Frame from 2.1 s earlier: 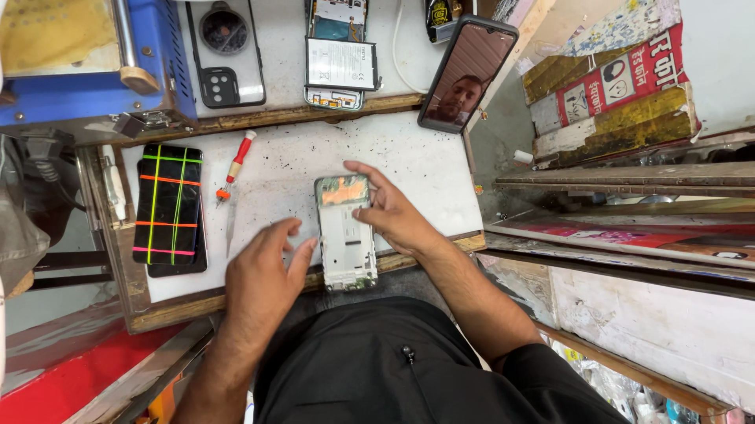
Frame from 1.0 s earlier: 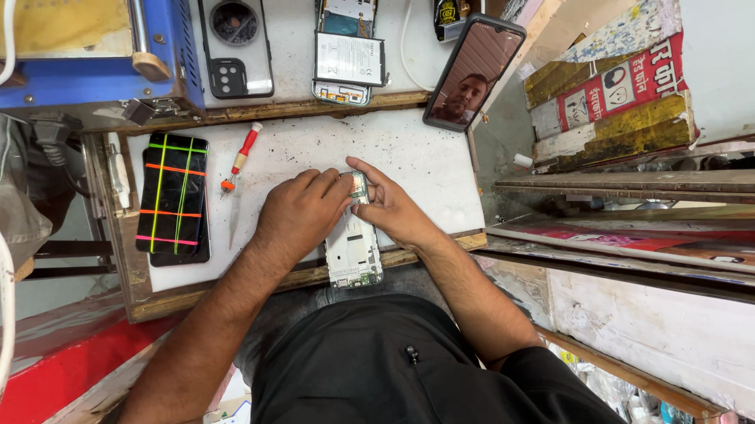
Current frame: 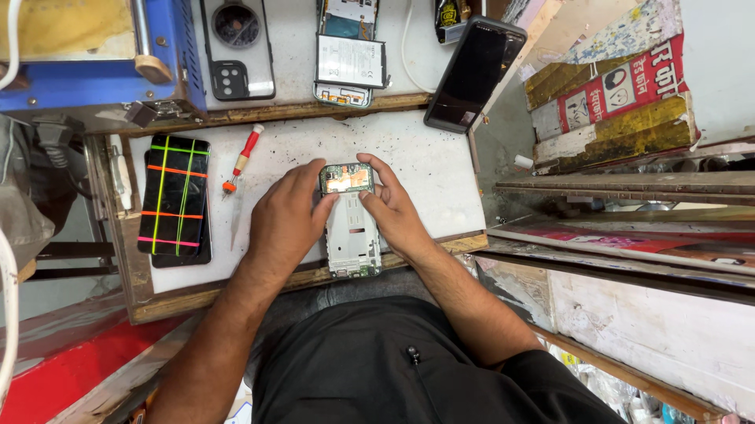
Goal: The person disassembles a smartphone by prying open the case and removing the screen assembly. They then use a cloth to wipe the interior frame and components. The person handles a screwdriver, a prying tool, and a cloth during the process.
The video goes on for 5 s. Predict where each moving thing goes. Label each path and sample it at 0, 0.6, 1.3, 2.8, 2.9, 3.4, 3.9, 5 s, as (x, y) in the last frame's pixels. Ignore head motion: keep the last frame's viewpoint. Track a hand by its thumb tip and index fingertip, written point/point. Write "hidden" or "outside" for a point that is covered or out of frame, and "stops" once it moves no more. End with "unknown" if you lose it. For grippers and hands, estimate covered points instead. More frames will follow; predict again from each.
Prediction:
opened phone frame: (352, 224) (327, 215) (332, 218) (339, 218) (337, 217) (326, 195) (330, 193) (333, 197)
small circuit board with copper foil: (348, 179) (325, 172) (329, 174) (338, 175) (338, 175) (337, 156) (340, 159) (356, 166)
black smartphone: (474, 74) (474, 74) (475, 71) outside outside stops
metal tweezers (prying tool): (236, 221) (236, 221) (236, 221) (236, 221) (236, 221) hidden hidden (254, 194)
left hand: (338, 200)/(323, 161) (311, 188)/(300, 159) (316, 191)/(305, 163) (328, 187)/(317, 158) (325, 189)/(314, 159) (318, 170)/(305, 139) (308, 190)/(301, 165) (254, 210)/(236, 201)
right hand: (361, 195)/(360, 157) (449, 134)/(506, 96) (435, 104)/(491, 73) outside outside (353, 135)/(331, 136) (357, 137)/(334, 136) (368, 128)/(339, 140)

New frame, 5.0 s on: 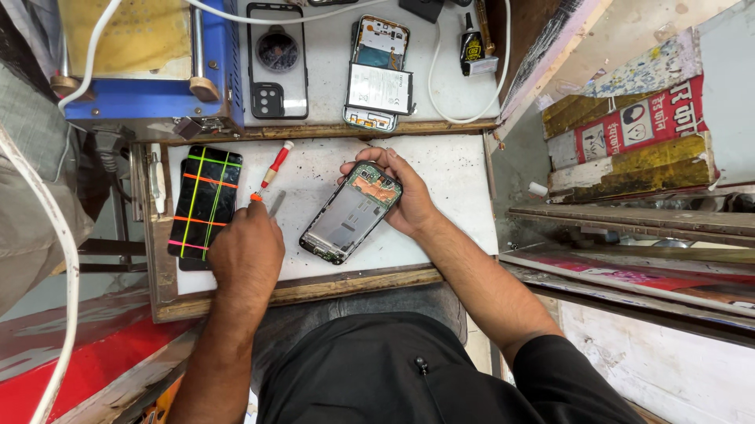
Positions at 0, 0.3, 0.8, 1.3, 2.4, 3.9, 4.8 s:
opened phone frame: (350, 213) (349, 213) (353, 216) (355, 215) (349, 221) (365, 224) (347, 217)
small circuit board with copper foil: (374, 185) (373, 185) (371, 185) (370, 186) (371, 194) (377, 198) (313, 263)
metal tweezers (prying tool): (276, 205) (274, 202) (299, 183) (309, 188) (304, 169) (361, 174) (272, 163)
left hand: (273, 221)/(257, 210) (269, 220)/(256, 212) (309, 186)/(297, 177) (321, 188)/(307, 182) (303, 166)/(302, 159) (368, 179)/(360, 171) (280, 176)/(276, 170)
right hand: (389, 150)/(360, 159) (387, 149)/(358, 159) (384, 151)/(358, 159) (382, 154)/(357, 161) (376, 162)/(358, 168) (396, 148)/(343, 161) (395, 143)/(345, 157)

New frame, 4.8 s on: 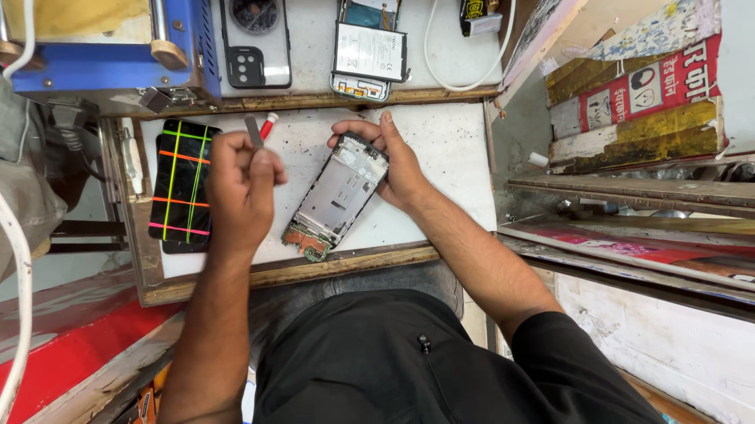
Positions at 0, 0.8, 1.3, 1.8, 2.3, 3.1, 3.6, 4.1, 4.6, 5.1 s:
small circuit board with copper foil: (307, 241) (313, 244) (297, 240) (315, 230) (333, 225) (332, 206) (339, 201) (331, 199) (331, 194) (335, 194)
metal tweezers (prying tool): (256, 138) (244, 190) stops
left hand: (267, 151)/(262, 145) (332, 265)/(302, 225) (313, 262)/(278, 219) (272, 226)/(315, 202) (286, 207)/(337, 201) (334, 213)/(321, 193) (337, 214)/(336, 205) (333, 210)/(329, 197) (330, 209)/(329, 190) (332, 201)/(327, 190)
right hand: (389, 113)/(337, 129) (375, 122)/(348, 130) (368, 129)/(358, 126) (361, 210)/(348, 205) (370, 211)/(365, 218) (375, 192)/(366, 207) (382, 190)/(375, 200) (415, 172)/(411, 176) (390, 176)/(382, 150) (343, 199)/(340, 192)

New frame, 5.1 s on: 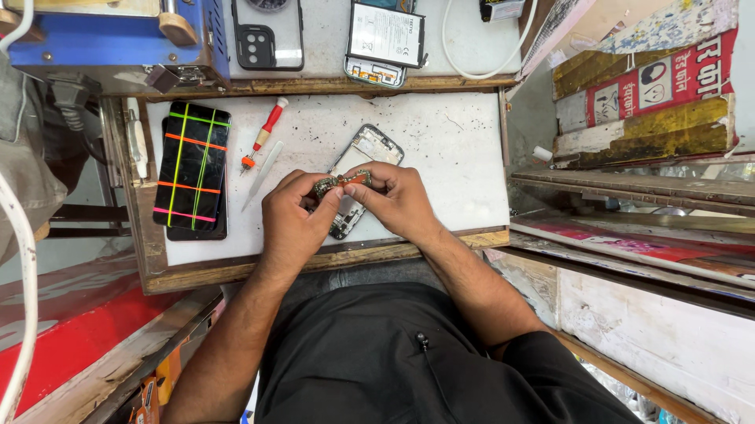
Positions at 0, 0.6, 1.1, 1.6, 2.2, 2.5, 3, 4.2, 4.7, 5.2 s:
small circuit board with copper foil: (342, 184) (344, 182) (348, 178) (360, 172) (379, 178) stops
left hand: (338, 190)/(334, 179) (340, 191)/(336, 177) (341, 208)/(327, 159) (300, 211)/(293, 153) (262, 205)/(251, 164) (251, 216)/(241, 165) (198, 197)/(176, 151) (264, 159)/(253, 101) unknown
right hand: (350, 189)/(347, 182) (351, 188)/(345, 175) (366, 178)/(349, 151) (379, 174)/(363, 145) (409, 183)/(395, 165) (435, 182)/(428, 129) (464, 168)/(480, 109) (518, 178)/(522, 141) (405, 204)/(400, 173) (410, 197)/(406, 166)

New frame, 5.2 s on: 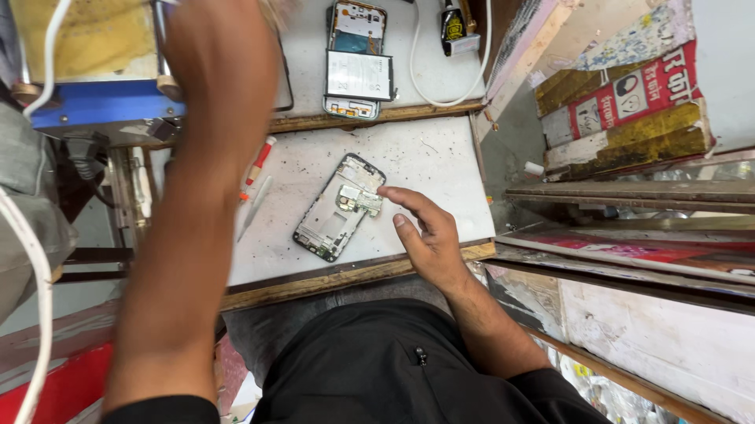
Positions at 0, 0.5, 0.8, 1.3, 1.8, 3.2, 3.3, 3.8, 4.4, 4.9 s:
pink floral cloth: hidden (378, 220) (408, 231) (398, 239) (410, 225) (354, 300) (350, 306) (334, 300) (389, 286) (345, 299)
right hand: (397, 217)/(391, 189) (411, 228)/(394, 212) (448, 193)/(420, 192) (401, 241)/(382, 242) (438, 199)/(405, 197) (357, 318)/(336, 320) (348, 328)/(325, 325) (325, 318)/(305, 294) (393, 296)/(346, 256) (350, 310)/(327, 311)

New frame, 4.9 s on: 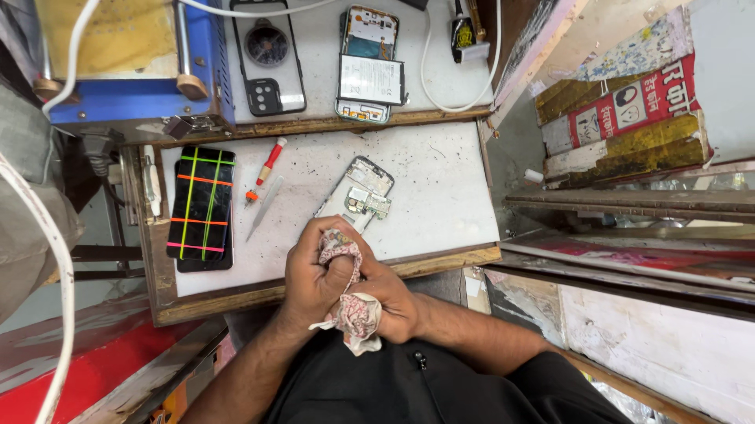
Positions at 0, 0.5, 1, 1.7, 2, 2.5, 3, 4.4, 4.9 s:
small circuit board with copper foil: (368, 204) (368, 204) (368, 204) (368, 204) (368, 204) (373, 199) (366, 174) stops
pink floral cloth: (352, 300) (316, 294) (308, 292) (244, 329) (224, 273) (234, 256) (271, 260) (272, 252) (268, 254)
left hand: (350, 248)/(348, 228) (290, 227)/(299, 231) (271, 277)/(260, 289) (219, 298)/(228, 304) (313, 228)/(310, 215) (346, 208)/(346, 196) (355, 202)/(354, 192) (355, 183)/(344, 193) (346, 194)/(344, 186)
right hand: (356, 312)/(333, 312) (345, 320)/(332, 318) (371, 294)/(358, 293) (374, 256)/(377, 220) (379, 231)/(385, 181) (384, 219)/(380, 173) (401, 172)/(385, 142) (364, 190)/(360, 197) (369, 181)/(366, 195)

